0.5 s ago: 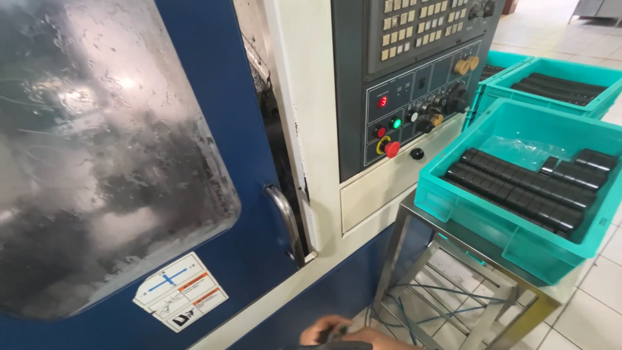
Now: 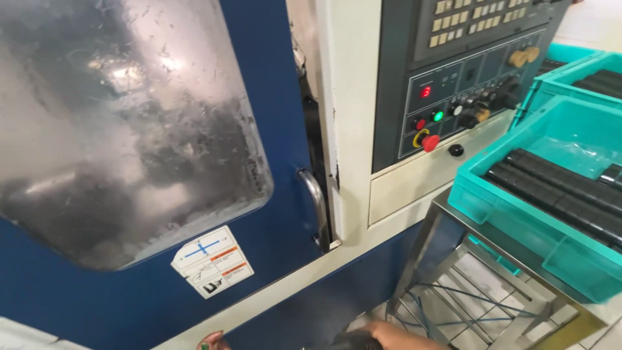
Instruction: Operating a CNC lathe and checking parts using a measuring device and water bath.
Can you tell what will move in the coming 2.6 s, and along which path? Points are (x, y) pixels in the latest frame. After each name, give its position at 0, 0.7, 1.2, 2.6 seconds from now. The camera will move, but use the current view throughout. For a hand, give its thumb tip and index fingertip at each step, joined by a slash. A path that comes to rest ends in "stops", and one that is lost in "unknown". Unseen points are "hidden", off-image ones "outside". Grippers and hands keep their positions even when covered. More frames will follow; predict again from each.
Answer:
black air blow gun: (355, 341) (346, 340) outside outside
right hand: outside/(343, 341) outside/(358, 349) outside outside

